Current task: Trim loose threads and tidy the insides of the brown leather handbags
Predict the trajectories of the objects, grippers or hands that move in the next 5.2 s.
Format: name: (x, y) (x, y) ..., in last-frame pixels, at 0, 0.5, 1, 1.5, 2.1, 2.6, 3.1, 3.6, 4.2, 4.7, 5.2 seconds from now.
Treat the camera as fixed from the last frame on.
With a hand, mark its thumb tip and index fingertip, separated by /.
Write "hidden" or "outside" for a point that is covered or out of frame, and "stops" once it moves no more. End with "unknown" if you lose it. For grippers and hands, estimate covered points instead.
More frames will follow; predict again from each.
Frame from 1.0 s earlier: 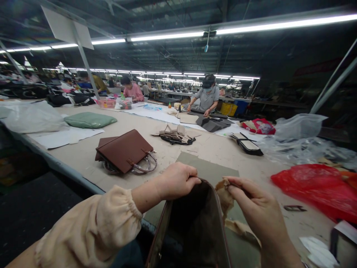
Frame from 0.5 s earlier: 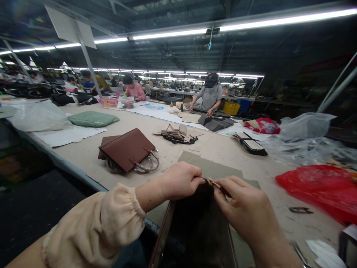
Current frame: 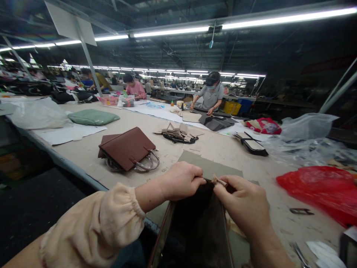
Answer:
tan wiping cloth: (220, 185) (225, 189) (225, 193) (219, 184) (220, 182) (221, 186) (217, 181) (230, 187) (218, 183) (240, 211) (225, 194)
right hand: (219, 183)/(218, 188) (230, 181)/(226, 177) (234, 188)/(227, 192) (218, 185)/(215, 183) (216, 179)/(215, 185) (224, 179)/(221, 176) (215, 180)/(214, 183) (233, 175)/(230, 171) (217, 181)/(214, 179) (241, 188)/(238, 184) (220, 184)/(213, 181)

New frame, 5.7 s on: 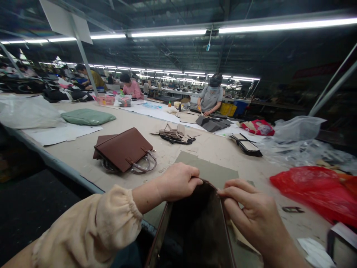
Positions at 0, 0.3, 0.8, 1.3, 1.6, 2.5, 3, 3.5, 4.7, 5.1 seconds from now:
open brown leather handbag: (191, 227) (192, 226) (191, 227) (191, 228) (192, 229) (175, 228) (170, 231) (187, 235) (195, 233) (206, 238)
tan wiping cloth: (228, 212) (234, 212) (228, 221) (231, 213) (226, 200) (228, 220) (231, 226) (236, 231) (245, 218) (245, 217)
left hand: (201, 182)/(195, 185) (201, 181)/(195, 185) (201, 180)/(198, 185) (202, 181)/(198, 185) (202, 181)/(197, 185) (197, 182)/(208, 180) (195, 185)/(208, 179) (205, 191)/(216, 187) (217, 187)/(211, 189) (219, 186)/(214, 189)
right hand: (230, 196)/(219, 199) (235, 183)/(237, 197) (221, 190)/(206, 182) (233, 189)/(230, 184) (219, 186)/(215, 185) (230, 188)/(220, 193) (217, 192)/(214, 196) (221, 193)/(226, 211) (241, 187)/(236, 185) (231, 191)/(224, 191)

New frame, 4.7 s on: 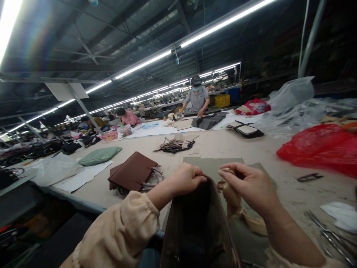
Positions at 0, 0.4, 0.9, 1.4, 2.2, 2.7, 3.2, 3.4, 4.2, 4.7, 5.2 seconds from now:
open brown leather handbag: (196, 226) (208, 227) (207, 226) (205, 224) (208, 227) (206, 226) (203, 226) (205, 226) stops
tan wiping cloth: (231, 198) (231, 198) (231, 197) (230, 196) (230, 192) (230, 189) (235, 196) (228, 192) (230, 186) (227, 186) (229, 182)
right hand: (221, 173)/(220, 172) (216, 179)/(213, 180) (218, 176)/(216, 177) (220, 174)/(222, 177) (217, 174)/(216, 176) (221, 166)/(223, 169) (222, 170)/(223, 168) (212, 176)/(211, 174) (224, 165)/(225, 165) (213, 175)/(212, 175) (223, 178)/(218, 177)

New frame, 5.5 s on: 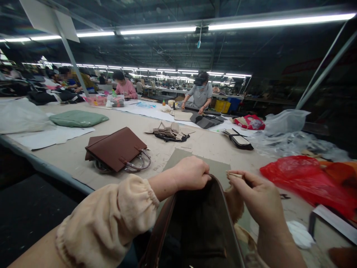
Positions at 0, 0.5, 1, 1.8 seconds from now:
tan wiping cloth: (234, 202) (227, 184) (236, 206) (230, 213)
left hand: (209, 177)/(204, 178) (209, 178)/(206, 180) (207, 175)/(209, 169) (206, 175)/(202, 176)
right hand: (232, 177)/(229, 173) (221, 181)/(219, 183) (239, 180)/(240, 174) (226, 183)/(221, 187)

